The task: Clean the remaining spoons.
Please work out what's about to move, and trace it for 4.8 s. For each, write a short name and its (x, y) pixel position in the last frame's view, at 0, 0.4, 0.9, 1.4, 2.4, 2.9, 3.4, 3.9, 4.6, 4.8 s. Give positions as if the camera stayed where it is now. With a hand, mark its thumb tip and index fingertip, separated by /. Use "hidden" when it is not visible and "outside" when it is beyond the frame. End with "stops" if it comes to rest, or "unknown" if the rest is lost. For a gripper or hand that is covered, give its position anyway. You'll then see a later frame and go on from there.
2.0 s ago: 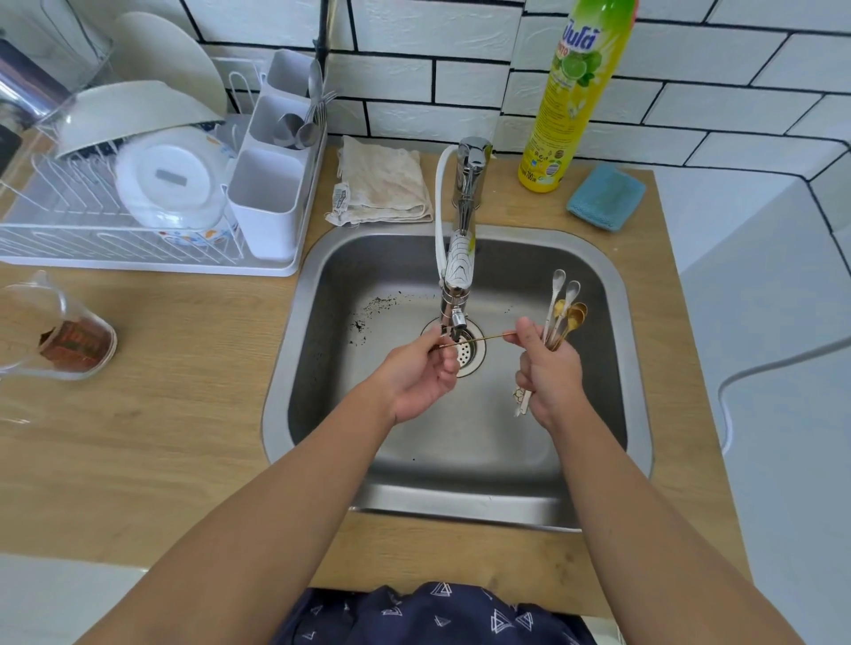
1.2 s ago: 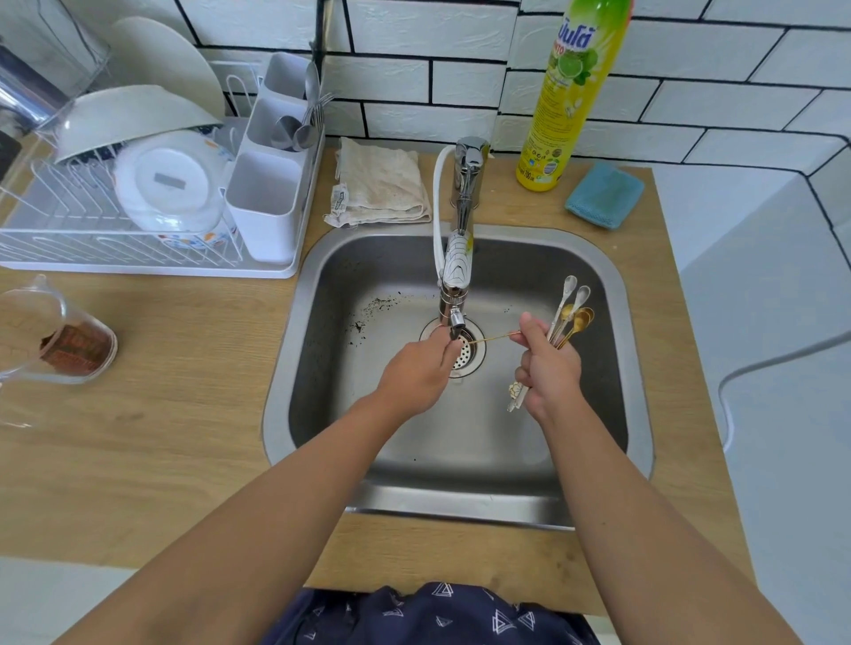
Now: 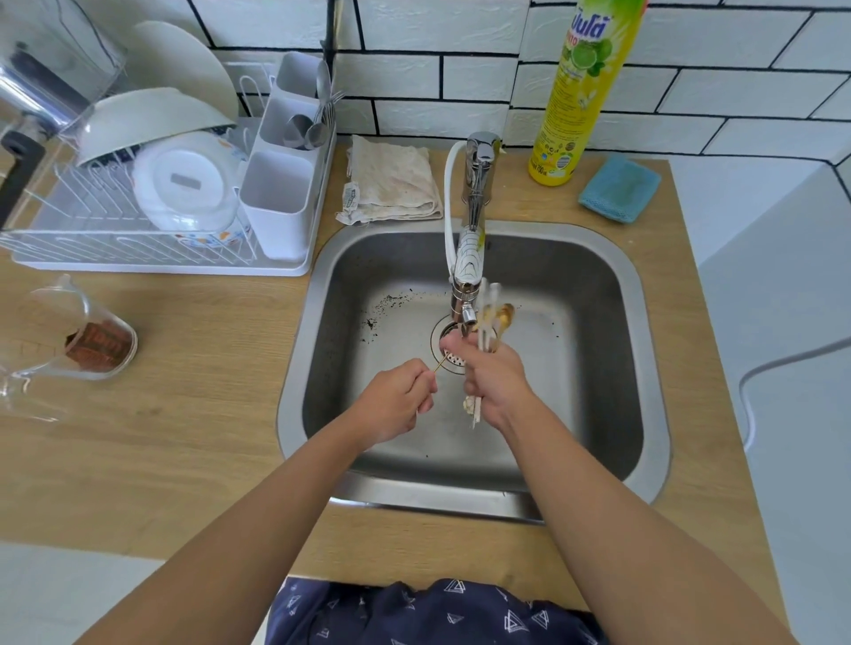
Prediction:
bunch of gold and silver spoons: (484, 348) (498, 347) (468, 355) (482, 345) (481, 344) (475, 355) (473, 349) (429, 368) (424, 362) (421, 363)
thin gold spoon: (437, 368) (438, 369) (413, 377) (417, 371) (434, 361) hidden hidden hidden hidden hidden
left hand: (430, 373)/(434, 394) (428, 376)/(430, 396) (385, 392)/(384, 413) (404, 385)/(396, 398) (426, 367)/(430, 367) (460, 376)/(448, 378) (474, 368)/(471, 391) (434, 389)/(438, 394) (436, 375)/(439, 378) (434, 378)/(438, 378)
right hand: (441, 344)/(454, 342) (458, 334)/(467, 328) (439, 348)/(435, 346) (457, 325)/(446, 342) (453, 332)/(447, 340) (467, 328)/(451, 352) (466, 324)/(441, 344) (461, 325)/(448, 315) (462, 323)/(449, 330) (452, 324)/(438, 324)

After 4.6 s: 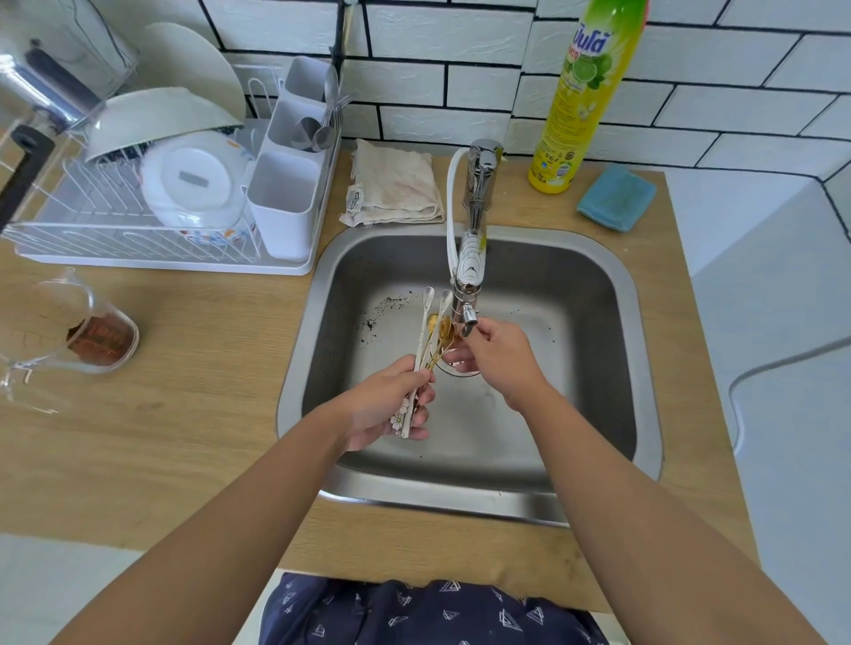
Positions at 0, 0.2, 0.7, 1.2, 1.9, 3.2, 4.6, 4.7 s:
bunch of gold and silver spoons: (423, 362) (420, 363) (423, 364) (424, 359) (430, 374) (439, 349) (468, 334) (471, 334)
left hand: (434, 375)/(438, 378) (433, 378)/(437, 378) (432, 375)/(437, 380) (435, 374)/(438, 378) (430, 387)/(440, 395) (409, 359)/(417, 345) (455, 333)/(460, 355) (459, 336)/(457, 356)
right hand: (461, 325)/(448, 331) (451, 325)/(437, 325) (444, 328)/(443, 334) (448, 330)/(448, 333) (463, 322)/(458, 315) (484, 304)/(459, 321) (478, 315)/(464, 323) (476, 318)/(467, 325)

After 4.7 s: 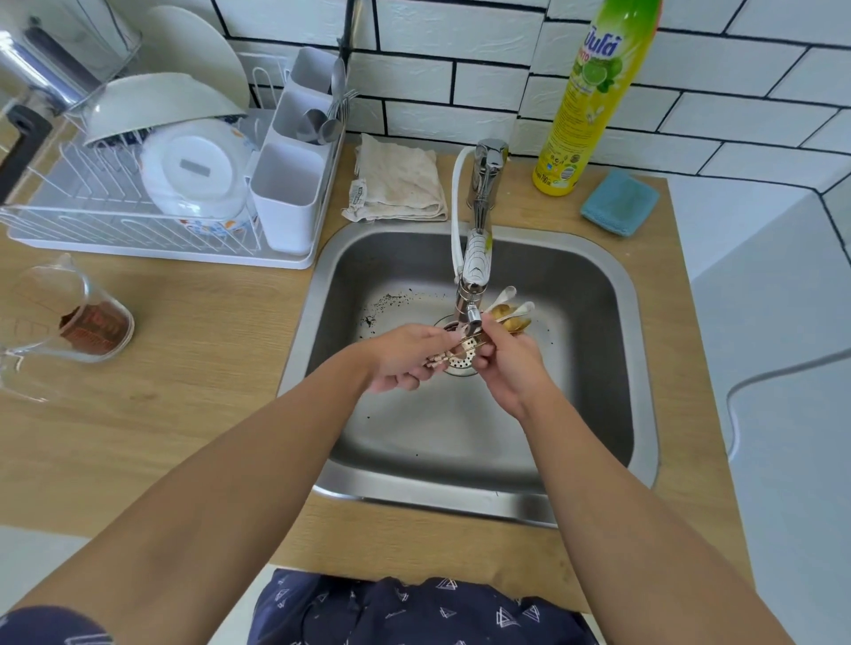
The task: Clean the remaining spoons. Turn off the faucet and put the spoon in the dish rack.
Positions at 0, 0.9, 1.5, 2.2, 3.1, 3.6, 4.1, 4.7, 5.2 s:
bunch of gold and silver spoons: (472, 334) (478, 333) (494, 323) (406, 360) (374, 368) (372, 350) (375, 341) (378, 329) (373, 374)
left hand: (460, 335)/(458, 355) (446, 340)/(447, 344) (473, 338)/(460, 343) (404, 380)/(393, 401) (372, 377)/(367, 396) (370, 366)/(369, 386) (374, 353)/(372, 373) (383, 367)/(369, 374) (364, 391)/(360, 386)
right hand: (478, 318)/(469, 325) (477, 324)/(475, 326) (497, 316)/(492, 312) (437, 315)/(419, 317) (520, 365)/(520, 363) (492, 154)/(481, 181) (518, 194)/(513, 213) (527, 360)/(526, 354) (519, 390)/(519, 361)

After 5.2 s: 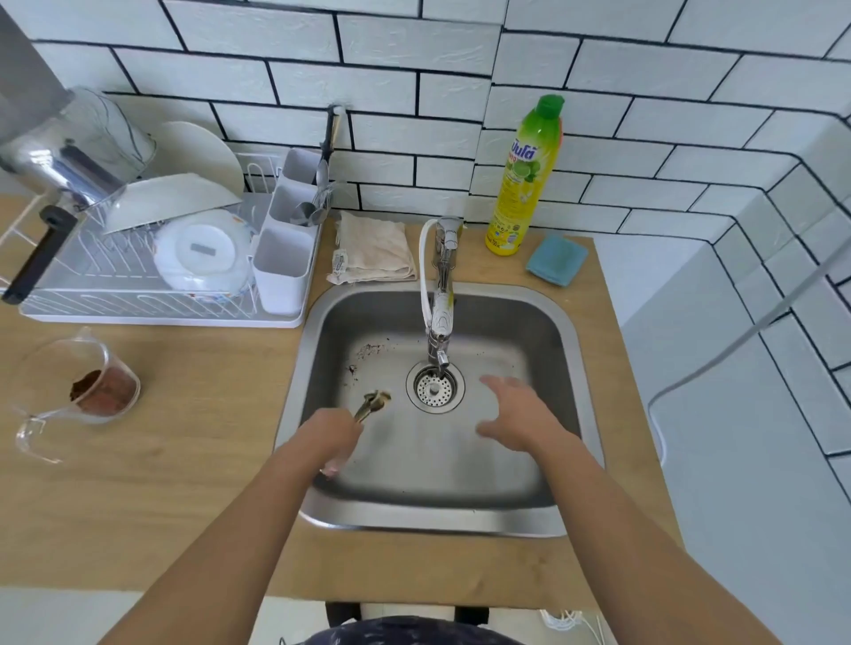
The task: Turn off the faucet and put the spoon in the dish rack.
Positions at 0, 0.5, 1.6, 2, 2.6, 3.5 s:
bunch of gold and silver spoons: (360, 415) (359, 403) (407, 407) (461, 405) (472, 400) (303, 213)
left hand: (354, 430)/(349, 426) (352, 443)/(344, 421) (409, 415)/(405, 435) (457, 395)/(461, 441) (373, 359)/(406, 369) (224, 176)/(251, 189)
right hand: (487, 419)/(485, 394) (483, 434)/(491, 404) (443, 399)/(444, 431) (463, 384)/(447, 396) (473, 388)/(452, 398) (290, 217)/(288, 236)

